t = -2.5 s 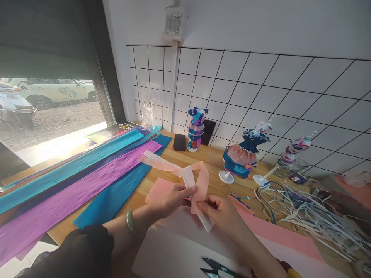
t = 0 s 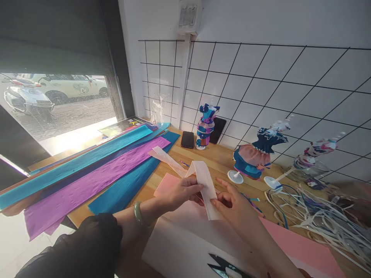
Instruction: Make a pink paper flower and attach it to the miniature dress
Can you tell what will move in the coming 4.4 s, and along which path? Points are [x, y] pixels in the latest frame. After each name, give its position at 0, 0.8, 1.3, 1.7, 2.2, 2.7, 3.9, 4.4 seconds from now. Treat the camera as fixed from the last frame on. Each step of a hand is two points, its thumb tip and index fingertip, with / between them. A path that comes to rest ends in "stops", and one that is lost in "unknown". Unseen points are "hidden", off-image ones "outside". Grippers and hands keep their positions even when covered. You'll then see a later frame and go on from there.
pale whitish paper strip: [200, 170] [195, 166] [194, 163] [196, 164] [199, 167] [205, 173] [205, 174] [206, 176]
pink paper strip: [187, 166] [187, 166] [187, 166] [224, 194] [222, 185] [225, 185] [212, 186] [211, 187]
left hand: [205, 186]/[211, 191] [199, 179]/[206, 184] [196, 177]/[201, 180] [199, 179]/[203, 182] [202, 184]/[206, 191] [205, 190]/[212, 199] [207, 193]/[214, 205] [210, 201]/[215, 207]
right hand: [214, 199]/[216, 179] [210, 201]/[213, 180] [223, 195]/[221, 182] [240, 201]/[240, 203] [235, 185]/[228, 190] [233, 187]/[231, 193] [213, 195]/[214, 179] [213, 196]/[213, 180]

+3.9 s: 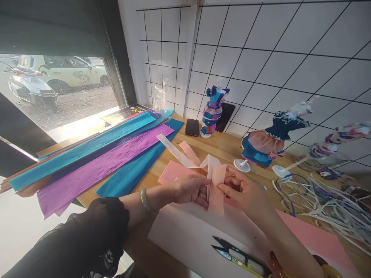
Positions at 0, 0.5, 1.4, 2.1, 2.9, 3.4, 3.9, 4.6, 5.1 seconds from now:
pale whitish paper strip: [211, 161] [211, 164] [198, 159] [198, 160] [198, 160] [193, 167] [194, 166] [208, 172] [221, 168]
pink paper strip: [219, 174] [218, 174] [208, 163] [207, 163] [207, 162] [207, 161] [207, 163] [217, 179] [233, 167]
left hand: [212, 180]/[219, 192] [216, 189]/[220, 194] [212, 181]/[211, 183] [212, 181]/[210, 182] [211, 178]/[211, 184] [209, 175]/[209, 179] [209, 175]/[209, 177] [219, 197]/[221, 200] [220, 203]/[221, 205]
right hand: [219, 183]/[220, 167] [219, 183]/[219, 167] [213, 186]/[216, 203] [209, 192]/[217, 208] [209, 193]/[216, 206] [208, 194]/[214, 207] [204, 197]/[216, 213] [225, 175]/[213, 182] [235, 172]/[234, 171]

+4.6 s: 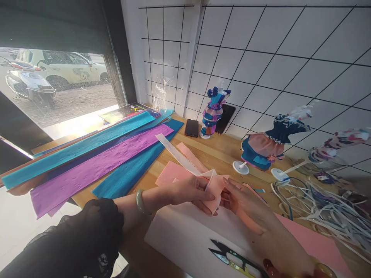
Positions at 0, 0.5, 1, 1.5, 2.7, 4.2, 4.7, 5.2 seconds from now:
pale whitish paper strip: [208, 174] [221, 170] [225, 169] [224, 167] [228, 169] [222, 169] stops
pink paper strip: [217, 181] [233, 169] [238, 166] [236, 166] [242, 169] [235, 170] [209, 168] [204, 165]
left hand: [218, 200]/[220, 202] [219, 205]/[220, 207] [220, 206]/[219, 207] [222, 207]/[222, 210] [223, 211]/[220, 215] [220, 208]/[217, 212] [210, 179]/[212, 183] [206, 175]/[208, 177]
right hand: [225, 177]/[212, 183] [235, 174]/[234, 174] [237, 173]/[238, 171] [235, 174]/[235, 173] [242, 171]/[239, 167] [236, 173]/[233, 167] [226, 175]/[223, 176] [205, 196]/[209, 211]

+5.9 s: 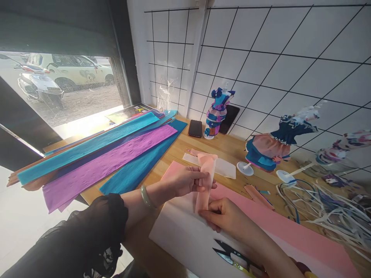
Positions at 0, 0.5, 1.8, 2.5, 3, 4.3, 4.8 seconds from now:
pale whitish paper strip: [225, 168] [224, 177] [229, 172] [228, 174] [227, 173] [227, 170] [226, 174]
pink paper strip: [208, 161] [217, 168] [245, 171] stops
left hand: [209, 174]/[210, 177] [217, 187]/[218, 190] [226, 207]/[222, 206] [226, 194]/[217, 197] [223, 190]/[216, 197] [225, 196]/[218, 197] [221, 191]/[217, 196]
right hand: [199, 209]/[214, 229] [229, 181]/[226, 180] [245, 172]/[238, 171] stops

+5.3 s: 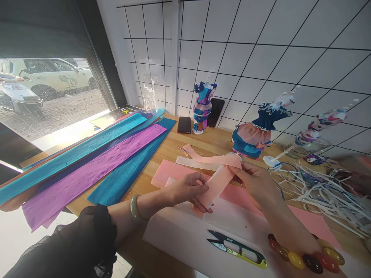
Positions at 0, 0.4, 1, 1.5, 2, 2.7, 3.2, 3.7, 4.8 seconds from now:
pale whitish paper strip: [213, 168] [213, 167] [215, 166] [215, 165] [211, 164] [195, 166] [196, 166] [195, 166] [193, 164]
pink paper strip: [231, 164] [231, 163] [231, 164] [231, 164] [229, 164] [214, 167] [222, 169] [221, 168] [218, 169]
left hand: [212, 186]/[207, 189] [209, 185]/[207, 188] [210, 184]/[207, 188] [211, 185]/[207, 189] [216, 192]/[207, 194] [212, 184]/[208, 186] [214, 198]/[209, 192] [212, 191]/[205, 190] [207, 190]/[209, 181]
right hand: [229, 164]/[224, 163] [230, 164]/[224, 163] [230, 165]/[226, 161] [229, 166]/[226, 161] [229, 165]/[225, 161] [211, 172]/[218, 157] [223, 165]/[230, 153] [219, 169]/[226, 154] [216, 170]/[222, 157]

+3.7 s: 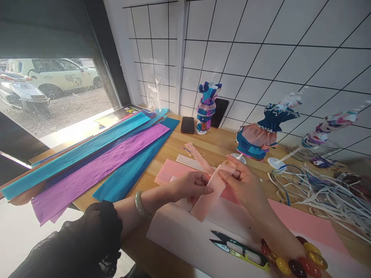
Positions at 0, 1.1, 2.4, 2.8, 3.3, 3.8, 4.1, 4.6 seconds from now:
left hand: [216, 191]/[208, 190] [211, 191]/[212, 181] [206, 198]/[214, 192] [206, 198]/[213, 193] [214, 195]/[214, 191] [214, 201]/[208, 197] [213, 202]/[206, 198] [211, 201]/[208, 196]

